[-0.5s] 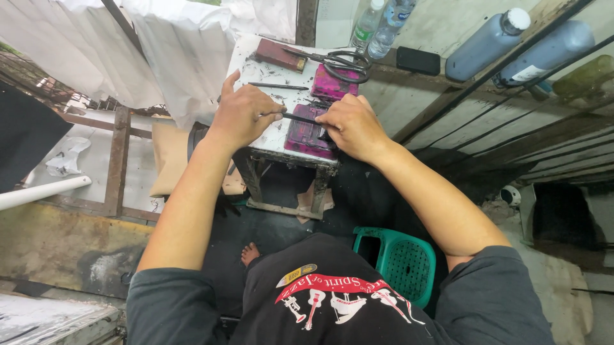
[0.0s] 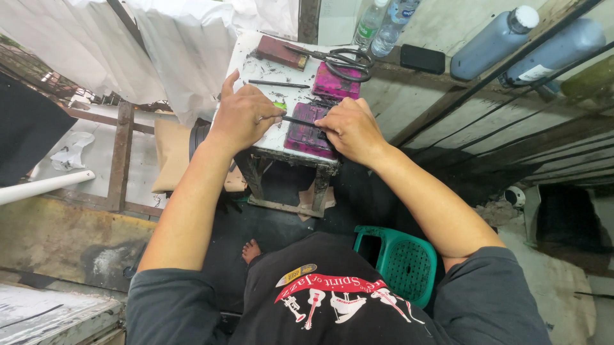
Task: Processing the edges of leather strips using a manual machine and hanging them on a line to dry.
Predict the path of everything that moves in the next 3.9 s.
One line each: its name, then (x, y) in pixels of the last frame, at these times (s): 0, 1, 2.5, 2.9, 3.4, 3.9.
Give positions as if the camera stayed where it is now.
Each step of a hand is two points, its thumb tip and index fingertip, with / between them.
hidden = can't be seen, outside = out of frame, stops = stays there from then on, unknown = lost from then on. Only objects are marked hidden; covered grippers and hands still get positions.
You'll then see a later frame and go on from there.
long black leather strip: (298, 122) (323, 127) (354, 135) (367, 139) (378, 144) (392, 149)
left hand: (280, 116)/(281, 112) (309, 125)/(310, 122) (317, 129)/(317, 126) stops
right hand: (324, 127)/(321, 128) (350, 131)/(350, 133) (423, 147)/(426, 151) (462, 160)/(461, 162) (499, 178)/(493, 175) (539, 191)/(538, 190)

